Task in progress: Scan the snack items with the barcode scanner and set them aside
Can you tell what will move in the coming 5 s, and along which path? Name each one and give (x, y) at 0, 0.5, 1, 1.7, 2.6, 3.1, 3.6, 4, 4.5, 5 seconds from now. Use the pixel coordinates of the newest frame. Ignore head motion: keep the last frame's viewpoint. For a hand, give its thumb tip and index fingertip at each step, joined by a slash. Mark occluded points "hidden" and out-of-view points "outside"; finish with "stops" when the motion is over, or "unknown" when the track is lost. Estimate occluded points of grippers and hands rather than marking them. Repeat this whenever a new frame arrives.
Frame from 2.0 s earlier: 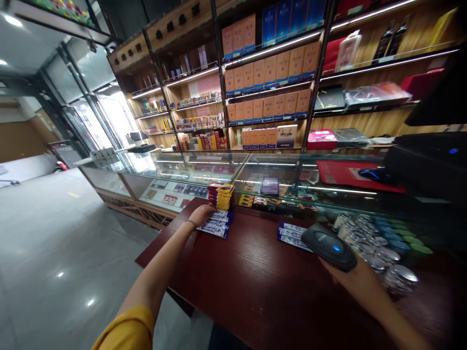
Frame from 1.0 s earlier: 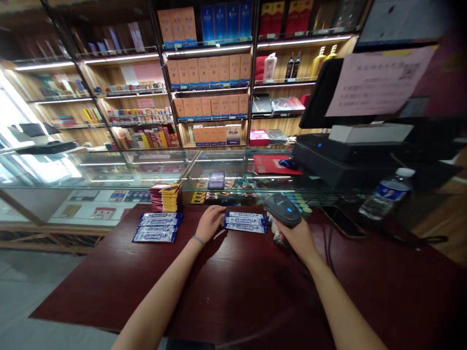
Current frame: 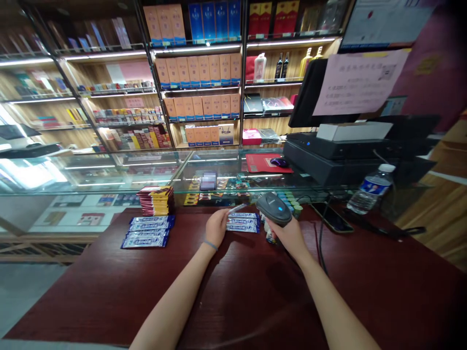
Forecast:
black barcode scanner: (274, 208) (259, 216) (245, 230) (250, 225) (252, 224) (256, 218) (275, 208) (281, 206) (282, 206) (258, 218)
blue and white snack stick packet: (236, 208) (200, 218) (197, 217) (175, 210) (152, 222) hidden hidden hidden hidden hidden
blue and white snack stick packet: hidden (236, 214) (236, 214) (236, 214) (236, 214) (236, 214) (236, 214) (236, 214) (241, 204) (203, 212)
left hand: (228, 213)/(231, 211) (200, 217)/(206, 218) (197, 220)/(201, 217) (177, 212)/(177, 204) (143, 233)/(150, 226) (159, 224)/(163, 217) (222, 217)/(224, 210) (237, 219)/(241, 211) (233, 213)/(235, 206) (200, 215)/(202, 213)
right hand: (265, 216)/(267, 214) (253, 225)/(256, 214) (246, 243)/(243, 226) (247, 235)/(247, 218) (248, 234)/(250, 222) (251, 228)/(253, 219) (265, 216)/(268, 219) (271, 213)/(276, 222) (272, 214)/(276, 221) (252, 226)/(256, 213)

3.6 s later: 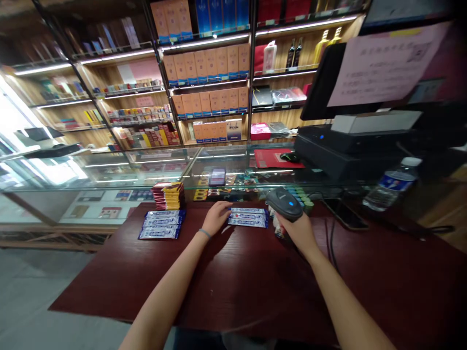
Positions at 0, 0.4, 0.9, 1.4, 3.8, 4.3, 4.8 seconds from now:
black barcode scanner: (285, 204) (291, 202) (292, 202) (267, 213) hidden (259, 219) (276, 207)
blue and white snack stick packet: (248, 210) (248, 210) (249, 200) (212, 207) (170, 214) hidden hidden
left hand: (231, 212)/(234, 205) (246, 214)/(250, 207) (242, 208)/(244, 201) (210, 210)/(212, 208) (159, 217)/(166, 210) (163, 215)/(168, 208) (217, 212)/(218, 204)
right hand: (275, 212)/(277, 214) (281, 208)/(286, 218) (282, 210)/(286, 217) (261, 221)/(265, 209) unknown

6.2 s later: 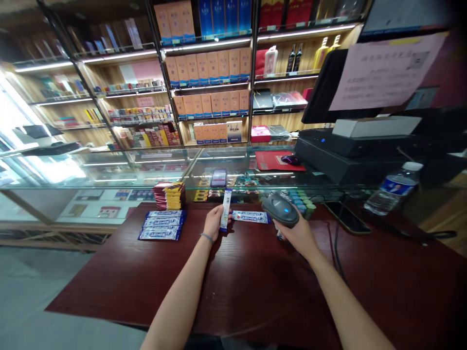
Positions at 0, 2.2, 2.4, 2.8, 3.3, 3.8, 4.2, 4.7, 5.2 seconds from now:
black barcode scanner: (282, 210) (267, 219) (268, 218) (273, 212) (289, 206) (294, 205) (293, 205) (283, 210) (272, 220)
blue and white snack stick packet: (226, 209) (171, 216) (171, 215) hidden hidden hidden hidden hidden hidden
blue and white snack stick packet: (250, 219) (250, 219) (250, 219) (250, 219) (250, 219) (250, 219) (254, 217) (228, 206) (228, 203)
left hand: (225, 205)/(227, 206) (156, 223)/(165, 214) (157, 223)/(164, 215) (185, 213)/(189, 207) (241, 214)/(245, 208) (249, 221)/(251, 215) (250, 222)/(252, 221) (227, 202)/(230, 204) (227, 203)/(230, 204)
right hand: (274, 219)/(278, 208) (262, 229)/(265, 217) (263, 227)/(266, 214) (268, 222)/(271, 211) (281, 214)/(284, 207) (286, 213)/(290, 205) (284, 214)/(287, 206) (277, 218)/(280, 209) (271, 230)/(268, 214)

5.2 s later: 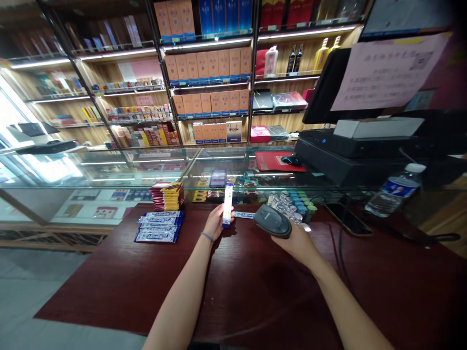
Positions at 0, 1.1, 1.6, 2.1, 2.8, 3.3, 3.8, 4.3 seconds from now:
black barcode scanner: (273, 222) (267, 221) (246, 234) (248, 230) (272, 214) (276, 213) (281, 212) (263, 223)
blue and white snack stick packet: (228, 204) (171, 215) (167, 215) hidden hidden hidden hidden hidden
blue and white snack stick packet: (247, 215) (247, 215) (247, 215) (247, 215) (247, 215) (247, 215) (245, 203) (216, 209)
left hand: (226, 204)/(229, 205) (161, 223)/(165, 212) (153, 231)/(159, 222) (160, 226)/(166, 218) (233, 214)/(237, 207) (245, 220)/(248, 212) (236, 209)/(239, 211) (214, 213)/(216, 211)
right hand: (272, 233)/(268, 216) (262, 231)/(265, 222) (246, 244)/(246, 232) (247, 243)/(246, 224) (267, 225)/(268, 214) unknown

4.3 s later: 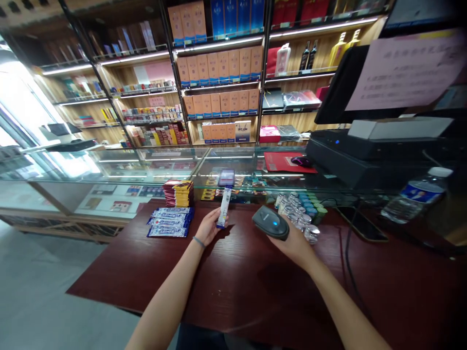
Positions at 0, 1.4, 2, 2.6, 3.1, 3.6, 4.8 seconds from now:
black barcode scanner: (271, 223) (272, 224) (270, 225) (273, 222) (312, 210) (367, 205) (291, 219)
blue and white snack stick packet: (224, 207) (177, 212) (170, 216) (171, 215) hidden hidden hidden
small clear candy bottle with silver cap: hidden hidden hidden hidden (294, 237) (294, 237) (216, 213)
left hand: (222, 211)/(225, 209) (174, 218)/(173, 210) (160, 231)/(168, 223) (163, 231)/(170, 223) (212, 216)/(216, 206) (286, 226)/(289, 213) (213, 203)/(219, 201)
right hand: (269, 234)/(270, 219) (267, 234)/(270, 221) (264, 235)/(269, 226) (266, 233)/(271, 226) (298, 218)/(302, 225) (345, 210)/(349, 225) (283, 230)/(286, 219)

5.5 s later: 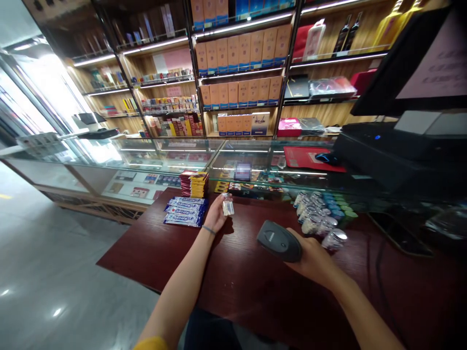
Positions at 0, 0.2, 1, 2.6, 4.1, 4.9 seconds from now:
black barcode scanner: (280, 241) (283, 237) (300, 231) (397, 218) (318, 223) (290, 237)
small clear candy bottle with silver cap: (228, 205) (228, 205) (215, 190) hidden hidden hidden
small clear candy bottle with silver cap: hidden hidden hidden (324, 227) (239, 202) (235, 200)
left hand: (224, 196)/(227, 194) (227, 198)/(227, 195) (218, 189)/(214, 184) (269, 208)/(260, 193) (234, 201)/(236, 195) (229, 199)/(233, 194)
right hand: (283, 254)/(278, 239) (286, 249)/(281, 234) (298, 242)/(294, 225) (371, 222)/(376, 240) (308, 234)/(311, 219) (292, 250)/(288, 232)

